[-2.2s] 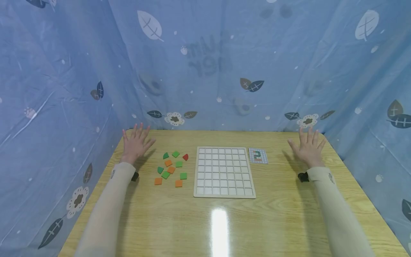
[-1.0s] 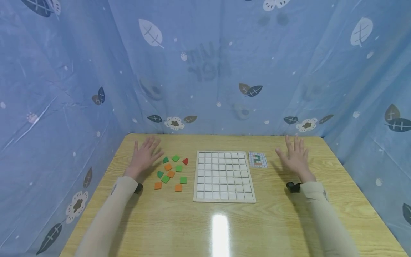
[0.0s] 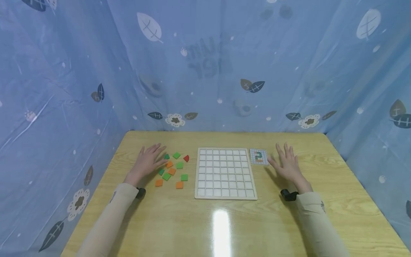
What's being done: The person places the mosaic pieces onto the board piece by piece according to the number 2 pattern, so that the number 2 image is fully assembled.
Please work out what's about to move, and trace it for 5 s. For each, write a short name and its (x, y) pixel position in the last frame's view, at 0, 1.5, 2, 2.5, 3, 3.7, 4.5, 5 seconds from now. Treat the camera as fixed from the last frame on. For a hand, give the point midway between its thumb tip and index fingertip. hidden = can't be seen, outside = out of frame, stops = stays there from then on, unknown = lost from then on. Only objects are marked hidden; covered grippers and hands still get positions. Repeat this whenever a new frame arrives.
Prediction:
orange square tile: (170, 164) (170, 164) (169, 164) (170, 164) (174, 162) (182, 159) (191, 158) (197, 158)
left hand: (166, 154) (169, 166) (168, 167) (169, 166) (173, 164) (182, 162) (191, 161) (197, 159)

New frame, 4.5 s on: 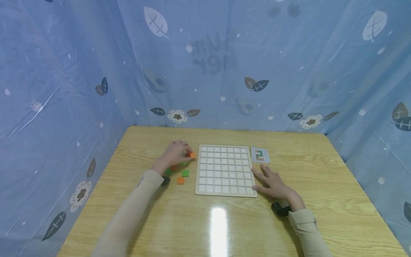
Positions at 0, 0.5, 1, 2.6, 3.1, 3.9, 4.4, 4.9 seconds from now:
orange square tile: (193, 155) (199, 154) (205, 155) (217, 155) stops
left hand: (192, 157) (199, 156) (205, 156) (217, 155) (217, 155) (216, 156) (215, 154) (210, 156)

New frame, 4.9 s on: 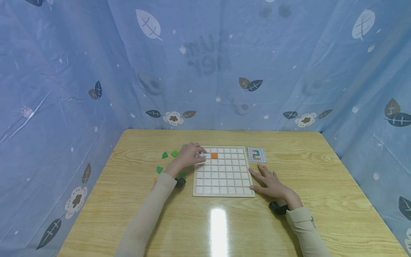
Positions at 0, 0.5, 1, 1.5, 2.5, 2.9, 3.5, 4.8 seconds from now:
left hand: (207, 157) (200, 159) (195, 162) (186, 163) (171, 160) (170, 157) (173, 153) (177, 154)

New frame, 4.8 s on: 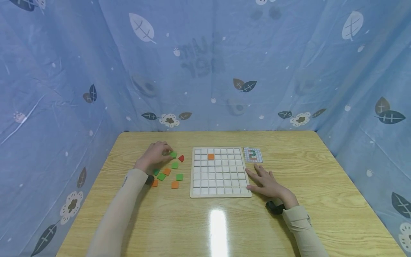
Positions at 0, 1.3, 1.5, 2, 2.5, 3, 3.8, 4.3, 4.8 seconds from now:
light green square tile: (173, 154) (189, 152) (191, 151) (195, 151) (199, 152) (203, 152) (212, 154) (215, 154) (217, 155)
left hand: (173, 155) (189, 152) (192, 152) (196, 152) (199, 153) (204, 154) (213, 155) (216, 156) (218, 157)

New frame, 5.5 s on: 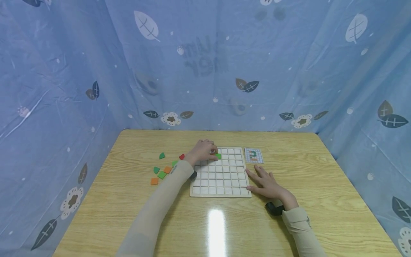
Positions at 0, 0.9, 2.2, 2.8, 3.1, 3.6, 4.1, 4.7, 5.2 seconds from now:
left hand: (219, 158) (219, 158) (207, 153) (199, 151) (196, 151) (190, 152) (182, 153) (174, 155) (167, 156)

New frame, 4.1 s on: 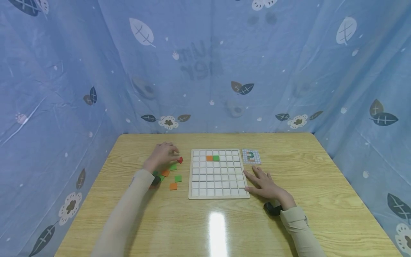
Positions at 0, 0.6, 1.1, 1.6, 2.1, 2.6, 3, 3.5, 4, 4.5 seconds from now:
dark green quarter-circle tile: (160, 159) (160, 159) (160, 159) (160, 158) (163, 158) (164, 157) (164, 157) (164, 156) (165, 158) (170, 157)
left hand: (180, 156) (172, 158) (165, 159) (162, 159) (164, 158) (165, 158) (162, 158) (162, 159) (164, 159) (170, 157)

